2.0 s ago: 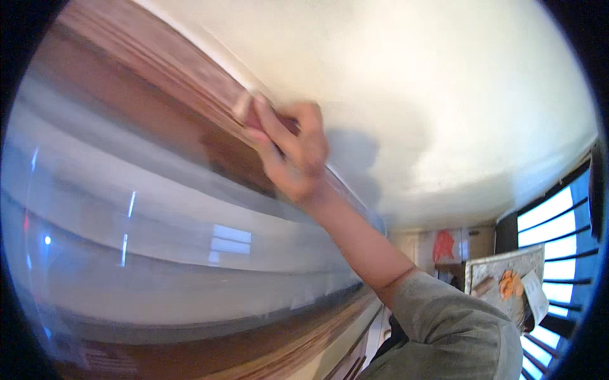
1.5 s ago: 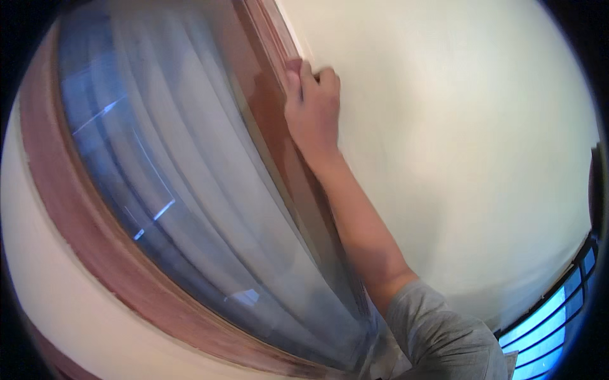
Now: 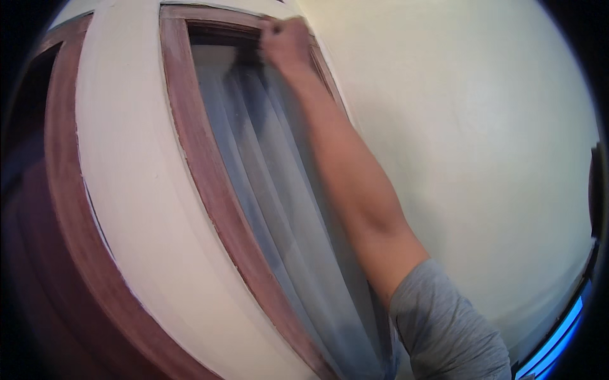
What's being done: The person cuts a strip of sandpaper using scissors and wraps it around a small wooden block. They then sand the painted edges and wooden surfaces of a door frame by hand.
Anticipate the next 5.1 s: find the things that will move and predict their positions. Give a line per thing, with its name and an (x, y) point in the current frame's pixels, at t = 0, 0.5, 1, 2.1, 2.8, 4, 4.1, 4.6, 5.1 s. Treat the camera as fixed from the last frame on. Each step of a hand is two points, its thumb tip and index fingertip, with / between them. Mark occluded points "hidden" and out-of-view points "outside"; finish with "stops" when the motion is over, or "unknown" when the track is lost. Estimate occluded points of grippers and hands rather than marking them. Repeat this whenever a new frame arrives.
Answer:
wooden block wrapped in red sandpaper: (269, 30) (213, 23) (179, 45) (195, 112) (277, 321) (232, 345) (161, 296) outside hidden
right hand: (264, 24)/(268, 30) (189, 26)/(196, 15) (174, 63)/(190, 62) (203, 144)/(207, 113) (279, 334)/(274, 314) (226, 353)/(224, 334) (168, 329)/(173, 304) outside unknown

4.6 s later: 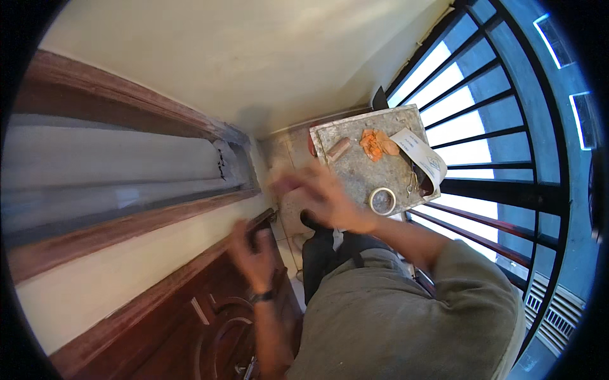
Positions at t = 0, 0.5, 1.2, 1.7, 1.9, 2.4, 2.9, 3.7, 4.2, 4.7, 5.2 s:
wooden block wrapped in red sandpaper: (288, 184) (457, 221) (439, 189) (438, 191) (438, 192) (435, 190) (431, 190) (433, 182) (417, 107) (229, 181) hidden
paint-stained square wooden stool: (371, 164) (373, 172) (378, 160) (382, 157) (386, 152) (386, 148) (387, 150) (396, 150) (360, 150) stops
left hand: (260, 234)/(240, 223) (344, 178)/(331, 181) (323, 151)/(313, 156) (318, 142)/(307, 159) (317, 141)/(309, 159) (317, 142)/(305, 161) (318, 145)/(309, 164) (321, 135)/(312, 156) (303, 170)/(297, 178) (273, 264)/(267, 262) (270, 295)/(272, 294)
right hand: (293, 197)/(279, 173) (452, 217)/(458, 211) (429, 197)/(433, 185) (426, 194)/(428, 185) (425, 189)/(427, 181) (423, 194)/(424, 186) (419, 192)/(428, 186) (419, 183)/(432, 178) (421, 89)/(399, 99) (224, 143)/(190, 167) unknown

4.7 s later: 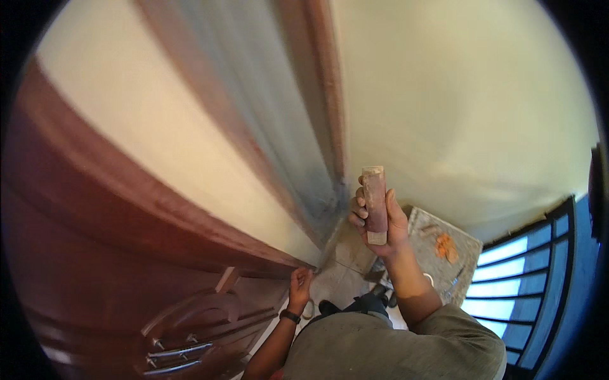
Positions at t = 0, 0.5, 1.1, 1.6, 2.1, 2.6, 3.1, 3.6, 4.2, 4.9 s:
wooden block wrapped in red sandpaper: (375, 205) (228, 96) (218, 102) (247, 142) (231, 164) (225, 189) (217, 196) (217, 177) (186, 176) (203, 179)
left hand: (308, 274)/(303, 269) (272, 293)/(272, 294) (288, 268)/(280, 255) (262, 188)/(238, 157) (247, 188)/(229, 170) (246, 209)/(230, 190) (243, 212)/(219, 181) (234, 193)/(207, 174) (203, 192)/(186, 157) (212, 191)/(206, 153)
right hand: (391, 188)/(360, 181) (216, 103)/(229, 61) (214, 96)/(223, 61) (253, 154)/(256, 99) (242, 221)/(251, 121) (267, 235)/(252, 174) (255, 216)/(239, 194) (242, 207)/(230, 181) (213, 209)/(200, 176) (239, 211)/(216, 181)

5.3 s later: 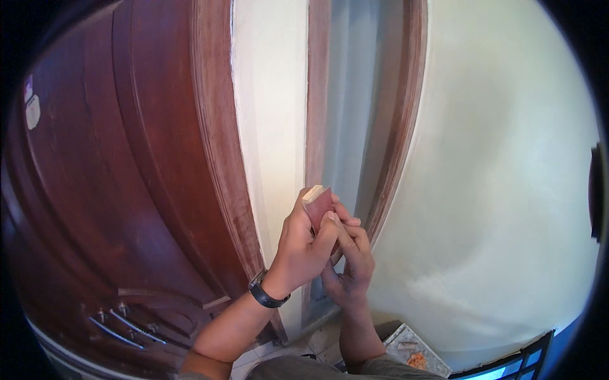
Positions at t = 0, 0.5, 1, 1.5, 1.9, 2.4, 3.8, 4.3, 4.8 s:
wooden block wrapped in red sandpaper: (321, 211) (342, 167) (334, 82) (331, 117) (337, 90) outside (321, 181) (318, 213) (328, 39)
left hand: (327, 214)/(332, 200) (340, 196)/(322, 145) (264, 183)/(217, 125) (261, 144)/(225, 92) (262, 158)/(214, 99) (253, 153)/(214, 100) (221, 166)/(158, 107) (233, 174)/(165, 102) (231, 154)/(173, 103)
right hand: (317, 254)/(331, 218) (330, 203)/(352, 173) (322, 106)/(336, 82) (324, 120)/(337, 95) (324, 105)/(339, 79) (334, 22)/outside (311, 204)/(318, 186) (308, 224)/(314, 207) (319, 67)/(332, 46)

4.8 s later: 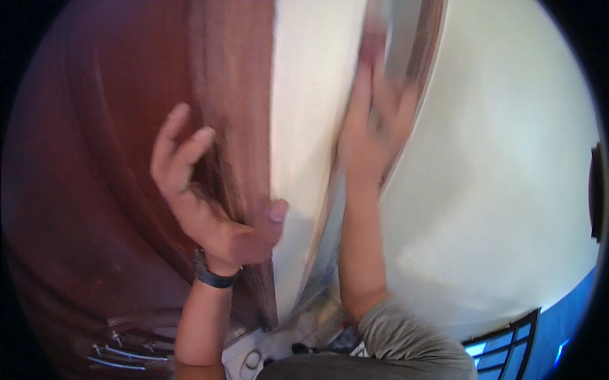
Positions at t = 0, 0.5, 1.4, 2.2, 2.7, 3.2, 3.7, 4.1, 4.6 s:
wooden block wrapped in red sandpaper: (372, 47) outside outside (329, 115) (337, 143) (329, 190) (325, 194) (326, 185) (317, 214)
left hand: (287, 200)/(191, 127) (290, 175)/(231, 117) (281, 177)/(233, 126) (227, 213)/(161, 168) (245, 190)/(168, 147) (260, 189)/(197, 141) (268, 191)/(183, 128) (282, 187)/(216, 131) (269, 186)/(183, 126)
right hand: (357, 78)/(375, 56) outside outside (318, 150)/(335, 127) (323, 181)/(344, 160) (315, 221)/(334, 205) (315, 218)/(333, 204) (314, 218)/(331, 205) (307, 235)/(323, 221)

